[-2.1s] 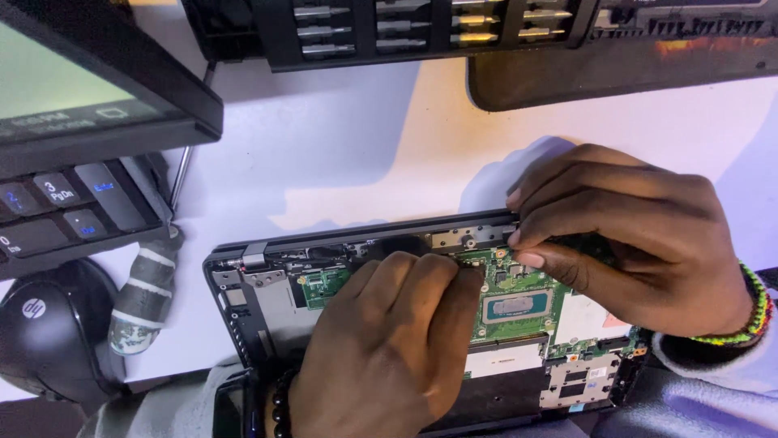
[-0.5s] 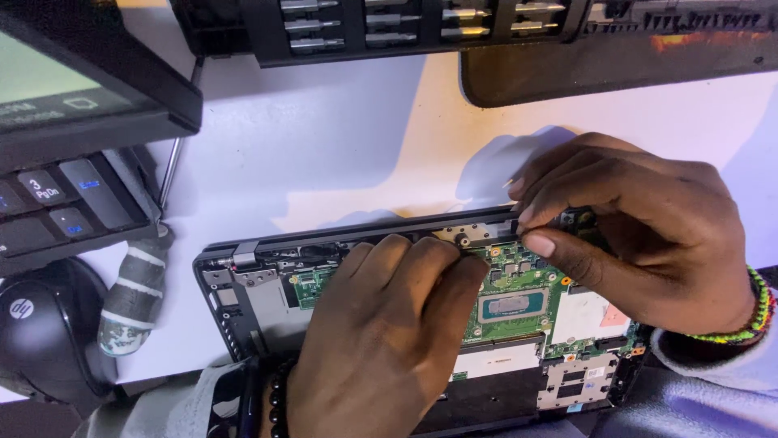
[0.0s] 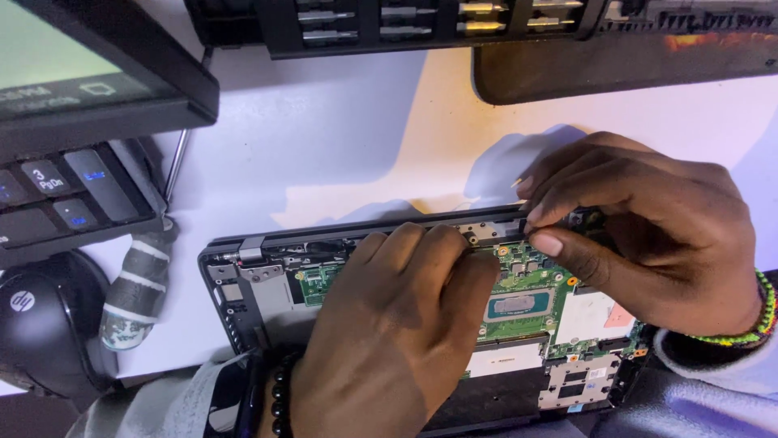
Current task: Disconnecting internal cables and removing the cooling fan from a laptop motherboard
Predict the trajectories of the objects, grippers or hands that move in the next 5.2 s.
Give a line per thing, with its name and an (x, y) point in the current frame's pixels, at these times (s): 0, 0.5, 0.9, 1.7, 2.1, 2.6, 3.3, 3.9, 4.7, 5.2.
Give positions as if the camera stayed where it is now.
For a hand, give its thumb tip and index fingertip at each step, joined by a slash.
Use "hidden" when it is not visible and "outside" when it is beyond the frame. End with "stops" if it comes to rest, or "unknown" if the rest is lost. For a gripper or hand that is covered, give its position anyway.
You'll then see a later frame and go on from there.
open laptop with exposed motherboard: (479, 319) (479, 319) (479, 319) (479, 319) (479, 319) (479, 319) (461, 319) (475, 317) (463, 310) (461, 308)
thin black antenna wire: (508, 238) (504, 239) (504, 241) (501, 241) (495, 246) (494, 249) hidden hidden hidden hidden
left hand: (476, 278)/(476, 270) (467, 283)/(472, 278) (481, 282)/(474, 270) (476, 278)/(456, 268) (471, 284)/(462, 263) (455, 264)/(452, 270) (472, 287)/(458, 276) (477, 284)/(477, 280) (441, 270)/(450, 286) (450, 280)/(460, 278)
right hand: (537, 237)/(540, 220) (534, 240)/(540, 222) (536, 240)/(537, 221) (532, 239)/(534, 219) (525, 262)/(524, 234) (522, 264)/(534, 239) (707, 195)/(732, 169) (525, 278)/(516, 241) (553, 286)/(548, 266) (556, 271)/(555, 258)

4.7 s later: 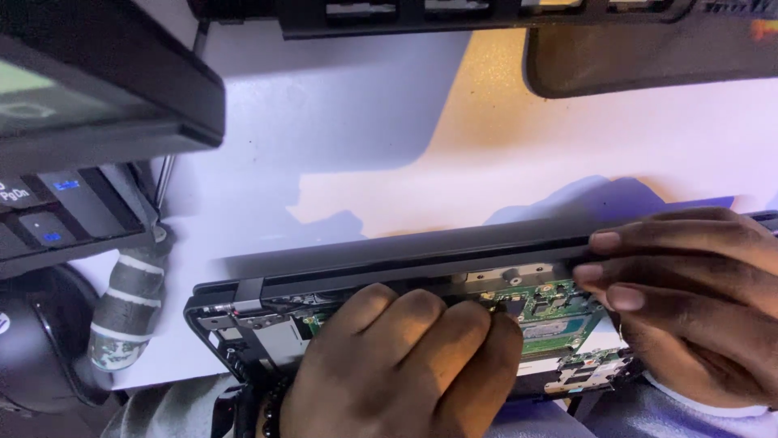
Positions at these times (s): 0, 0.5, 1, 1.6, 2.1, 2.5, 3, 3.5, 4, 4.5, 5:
left hand: (491, 308)/(498, 323) (503, 323)/(512, 318) (494, 305)/(502, 316) (502, 292)/(498, 307) (510, 305)/(499, 309) (512, 314)/(514, 310) (508, 300)/(507, 296) (517, 294)/(517, 294) (555, 354)/(521, 296) (516, 298)/(517, 294) (511, 295)/(520, 292)
right hand: (610, 320)/(608, 298) (616, 303)/(618, 290) (605, 284)/(615, 286) (596, 274)/(602, 263) (611, 317)/(582, 295) (594, 325)/(570, 299) (572, 316)/(547, 294) (579, 289)/(550, 274) (567, 303)/(551, 290) (579, 297)/(548, 278) (559, 298)/(545, 287)

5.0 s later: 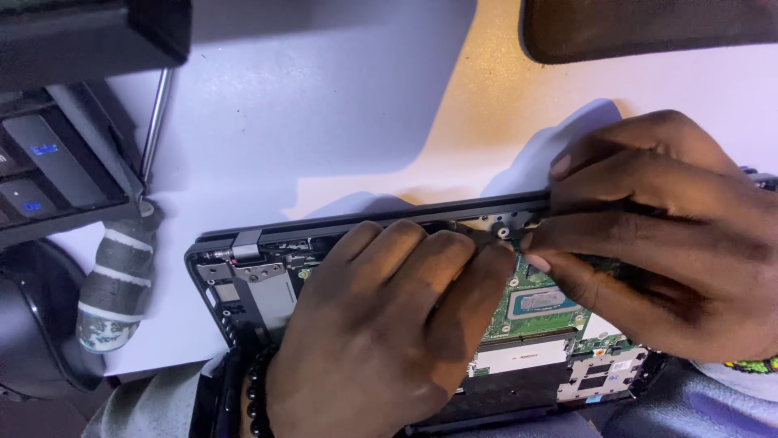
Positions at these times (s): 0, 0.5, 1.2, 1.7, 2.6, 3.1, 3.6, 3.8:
open laptop with exposed motherboard: (491, 310) (493, 311) (497, 315) (493, 312) (493, 311) (499, 308) (506, 305) (510, 306)
thin black antenna wire: (513, 241) (515, 238) (541, 233) (531, 239) (536, 238) stops
left hand: (492, 252)/(502, 249) (501, 257)/(496, 257) (493, 236)/(487, 274) (488, 275)/(520, 236) (473, 269)/(515, 256) (491, 292)/(512, 271) (510, 277)/(520, 274) (521, 284)/(519, 273)
right hand: (541, 257)/(527, 247) (549, 251)/(531, 237) (567, 236)/(568, 220) (558, 266)/(535, 246) (562, 262)/(529, 244) (583, 266)/(562, 249) (563, 279)/(558, 252) (558, 275)/(560, 253)

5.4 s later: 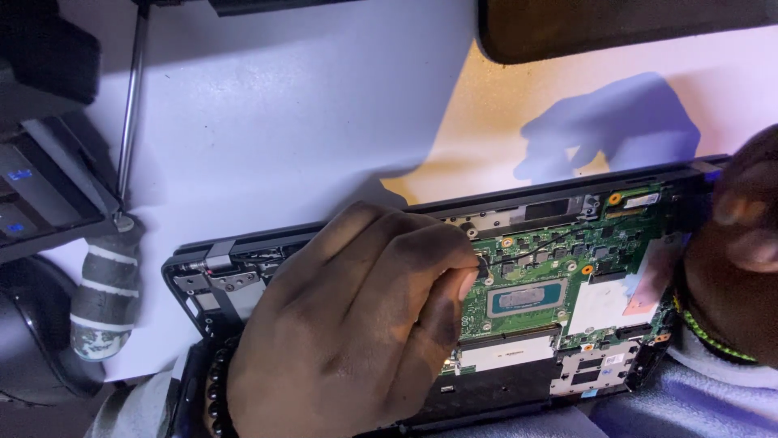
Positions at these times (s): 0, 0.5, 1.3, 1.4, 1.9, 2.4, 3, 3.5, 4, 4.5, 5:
thin black antenna wire: (517, 258) (520, 281) (504, 284) (517, 281) (523, 223) (521, 225) (551, 218) (583, 184) (516, 189) stops
left hand: (461, 270)/(459, 267) (477, 276)/(483, 273) (508, 301)/(497, 293) (497, 290)/(493, 281) (431, 247)/(448, 259) (448, 238)/(461, 238) (410, 219)/(441, 185) (479, 235)/(461, 220) (463, 251)/(467, 250) (465, 273)/(475, 254) (470, 262)/(487, 241)

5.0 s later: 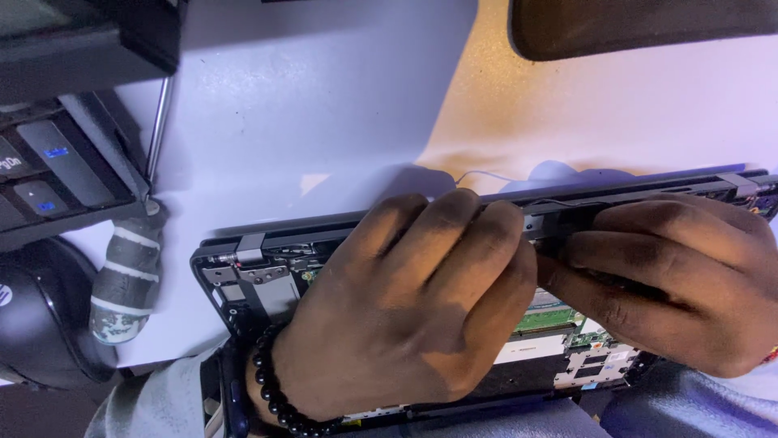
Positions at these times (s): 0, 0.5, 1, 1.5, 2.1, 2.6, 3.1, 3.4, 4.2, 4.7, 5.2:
thin black antenna wire: (554, 201) (554, 201) (554, 201) (554, 201) (554, 201) (554, 201) (554, 201) (519, 209) hidden hidden hidden
left hand: (508, 265)/(520, 245) (507, 254)/(512, 231) (511, 252)/(517, 225) (516, 252)/(514, 232) (516, 255)/(512, 227) (512, 248)/(509, 223) (498, 254)/(502, 238) (463, 253)/(478, 251) (474, 255)/(509, 219) (482, 258)/(521, 205) (481, 252)/(523, 203)
right hand: (578, 286)/(540, 268) (569, 280)/(544, 259) (574, 294)/(548, 267) (576, 302)/(549, 274) (572, 296)/(551, 272) (569, 294)/(546, 271) (585, 263)/(590, 243) (559, 220)/(541, 189) (530, 256)/(514, 235) (526, 255)/(516, 231) (523, 250)/(524, 228)

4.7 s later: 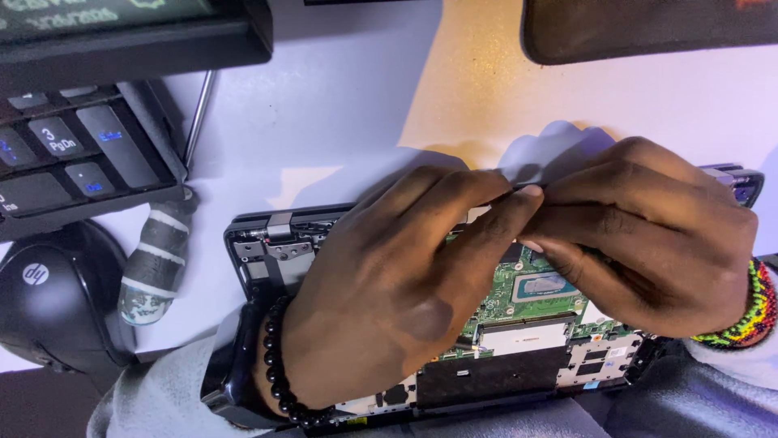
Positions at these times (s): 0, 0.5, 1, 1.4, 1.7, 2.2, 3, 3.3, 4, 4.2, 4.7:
left hand: (492, 241)/(529, 191) (491, 235)/(530, 189) (496, 217)/(534, 183) (515, 218)/(532, 183) (510, 236)/(528, 189) (516, 232)/(527, 187) (506, 236)/(529, 194) (512, 237)/(529, 191) (511, 234)/(530, 191) (500, 237)/(526, 193) (505, 238)/(527, 195)

